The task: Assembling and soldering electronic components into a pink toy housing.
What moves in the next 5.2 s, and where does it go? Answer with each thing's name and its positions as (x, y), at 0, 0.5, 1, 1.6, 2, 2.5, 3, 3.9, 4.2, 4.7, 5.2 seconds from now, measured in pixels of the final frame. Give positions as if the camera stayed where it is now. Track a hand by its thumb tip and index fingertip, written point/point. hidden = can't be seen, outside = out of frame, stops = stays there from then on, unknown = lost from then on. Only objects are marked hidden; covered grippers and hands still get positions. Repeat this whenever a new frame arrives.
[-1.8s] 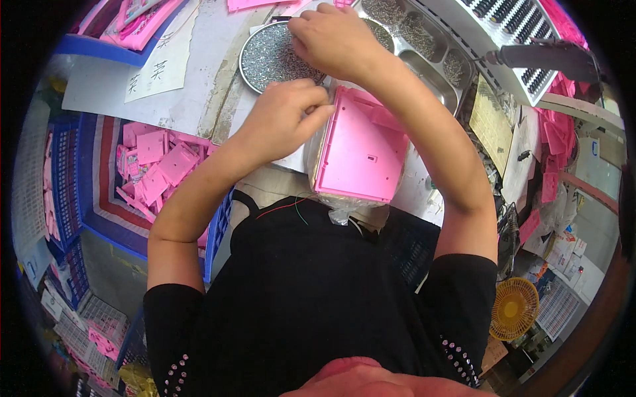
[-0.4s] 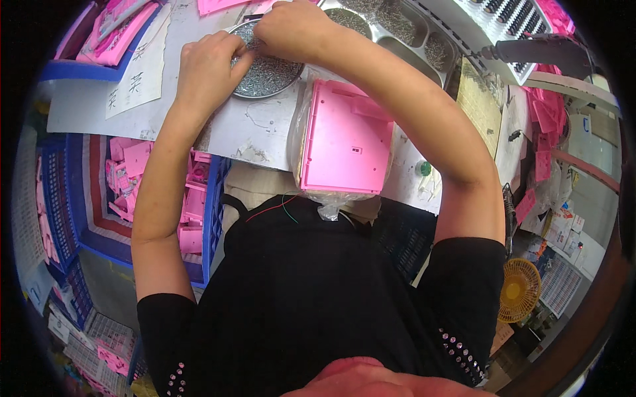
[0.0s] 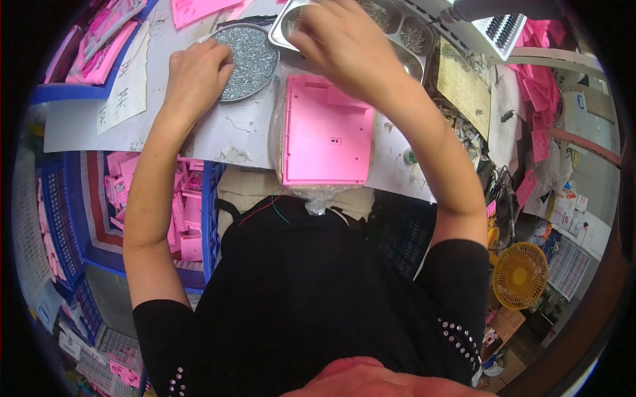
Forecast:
gray electric screwdriver: (489, 7) hidden hidden hidden (461, 8) (491, 140) (468, 117) (444, 241) (475, 208) (467, 154) (473, 82)
left hand: (229, 63)/(224, 59) (251, 68)/(250, 61) (348, 162)/(349, 154) (246, 70)/(242, 64) (256, 73)/(249, 70) (328, 141)/(327, 136) (252, 69)/(247, 64) (329, 157)/(335, 148) (329, 157)/(335, 147) (328, 160)/(330, 153) (329, 163)/(330, 158)
right hand: (296, 39)/(305, 34) (356, 134)/(361, 126) (394, 133)/(397, 122) (529, 61)/(531, 48) outside (415, 123)/(432, 79) (403, 103)/(420, 75) (372, 205)/(389, 201) (392, 194)/(407, 184) (395, 139)/(410, 134) (408, 69)/(420, 66)

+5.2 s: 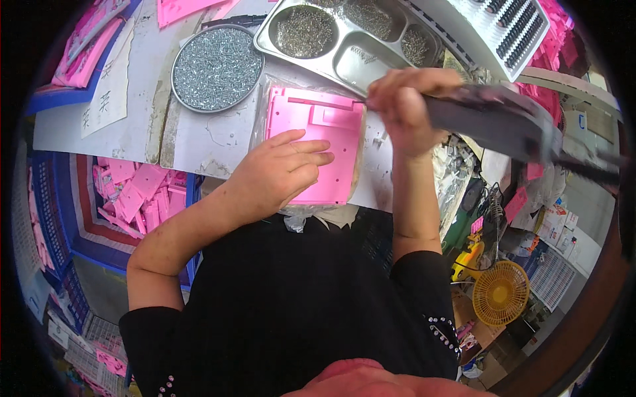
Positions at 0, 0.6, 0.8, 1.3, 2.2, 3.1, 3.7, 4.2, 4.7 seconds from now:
gray electric screwdriver: (475, 117) (467, 186) (438, 181) (421, 79) (377, 101) (367, 203) (343, 215) (363, 242) (329, 314)
left hand: (309, 180)/(311, 175) (300, 158)/(300, 154) (293, 155)/(291, 150) (238, 124)/(237, 112) (245, 132)/(234, 132) (219, 81)/(216, 71) (236, 73)/(226, 72) (241, 112)/(235, 106) (267, 194)/(265, 190)
right hand: (401, 94)/(417, 91) (431, 237)/(439, 158) (376, 223)/(381, 151) (325, 76)/(352, 40) (262, 103)/(284, 88) (267, 202)/(280, 167) (250, 192)/(254, 184) (289, 237)/(314, 176) (287, 321)/(298, 257)

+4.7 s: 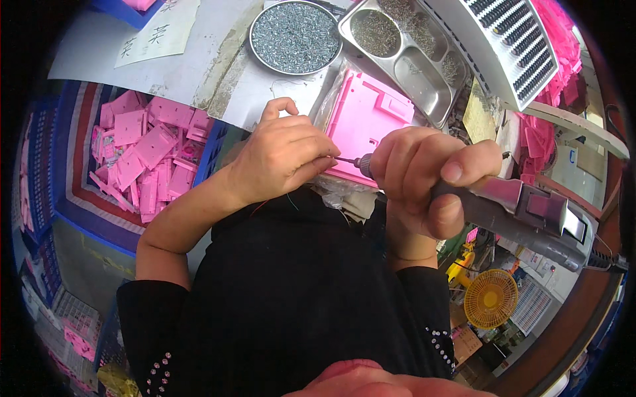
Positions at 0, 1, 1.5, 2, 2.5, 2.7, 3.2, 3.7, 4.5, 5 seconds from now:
closed pink toy housing: (367, 129) (367, 129) (367, 129) (367, 129) (367, 129) (364, 131) (130, 175) hidden hidden hidden
gray electric screwdriver: (485, 206) (411, 216) (501, 165) (514, 195) (481, 195) (516, 206) (522, 159) (525, 136) (566, 76) (566, 76)
open pink toy housing with circuit board: hidden hidden hidden hidden hidden hidden hidden hidden outside (363, 134)
left hand: (330, 160)/(332, 155) (315, 149)/(339, 138) (355, 159)/(377, 145) (355, 156)/(374, 144) (362, 151)/(378, 140) (378, 118)/(387, 99) (134, 189)/(135, 184) outside unknown
right hand: (444, 226)/(450, 173) (321, 182)/(340, 167) (454, 129)/(469, 125) (448, 150)/(459, 146) (415, 157)/(432, 154) (461, 168)/(479, 157) (504, 138)/(511, 125) (493, 120)/(505, 102) (388, 114)/(362, 99) (401, 134)/(409, 107)

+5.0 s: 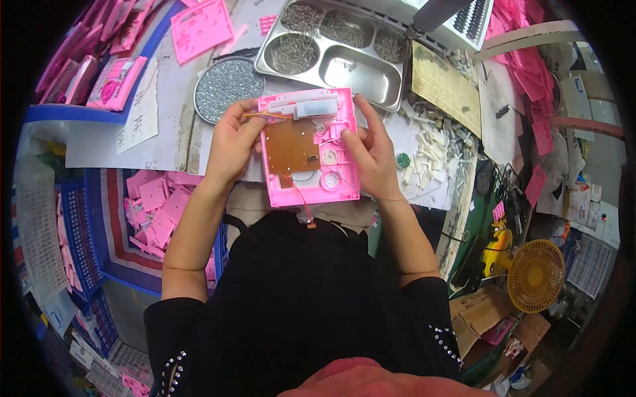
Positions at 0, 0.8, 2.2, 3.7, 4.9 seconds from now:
left hand: (262, 118)/(262, 106) (279, 152)/(273, 124) (291, 189)/(298, 180) (311, 192)/(318, 184) (313, 209)/(335, 191)
right hand: (343, 132)/(346, 104) (338, 135)/(334, 127) (336, 144)/(326, 136) (347, 194)/(346, 191) (351, 206)/(343, 192)

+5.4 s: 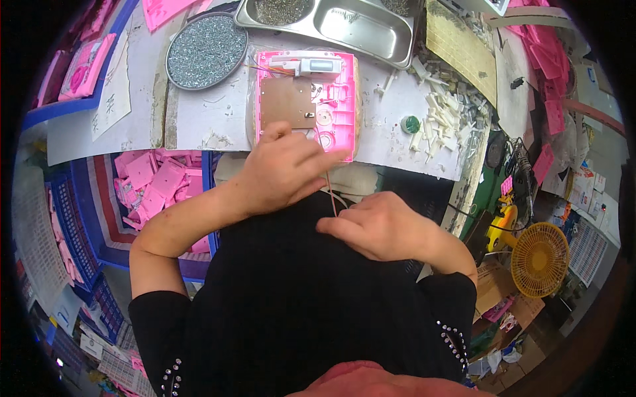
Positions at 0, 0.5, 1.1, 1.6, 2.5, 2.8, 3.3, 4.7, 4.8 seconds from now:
small round black component: hidden hidden hidden hidden outside (420, 40) (324, 139) stops
left hand: (315, 181)/(327, 164) (253, 151)/(245, 152) (265, 196)/(259, 191) (254, 189)/(255, 173) (266, 174)/(267, 162) (265, 172)/(265, 159) (267, 171)/(267, 158) (330, 9)/(333, 1) (332, 10)/outside
right hand: (345, 232)/(328, 215) (304, 166)/(295, 143) (272, 169)/(273, 158) (273, 167)/(276, 157) outside (428, 44)/(431, 29) (330, 145)/(331, 135) (419, 103)/(430, 91) (411, 106)/(422, 89)

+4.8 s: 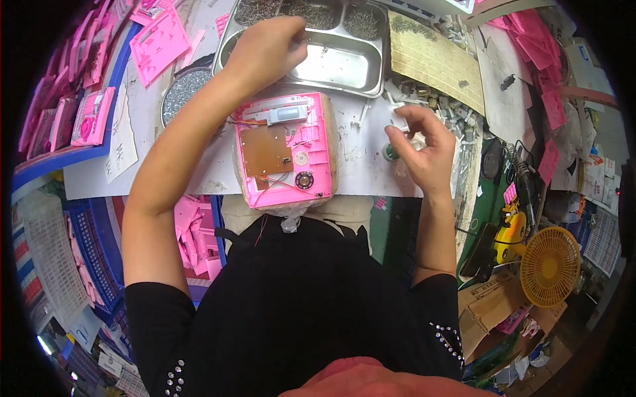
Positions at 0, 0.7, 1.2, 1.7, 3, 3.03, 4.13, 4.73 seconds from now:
white plastic latch piece: (400, 123) (311, 203) (372, 177) (375, 166) (310, 158) (309, 159) (312, 157) hidden
small metal spring: hidden (297, 195) (350, 167) (354, 152) (295, 159) (295, 159) hidden hidden
small white and dark component: hidden hidden hidden hidden hidden hidden (404, 105) (394, 154)
left hand: (300, 50)/(299, 38) (291, 193)/(290, 188) (313, 146)/(304, 140) (312, 141)/(303, 139) (288, 160)/(286, 155) (288, 160)/(286, 155) (294, 153)/(297, 134) (384, 161)/(389, 152)
right hand: (386, 134)/(396, 116) (321, 210)/(322, 193) (367, 192)/(371, 168) (370, 180)/(377, 161) (322, 167)/(322, 152) (321, 167)/(320, 152) (401, 114)/(411, 102) (396, 170)/(403, 153)

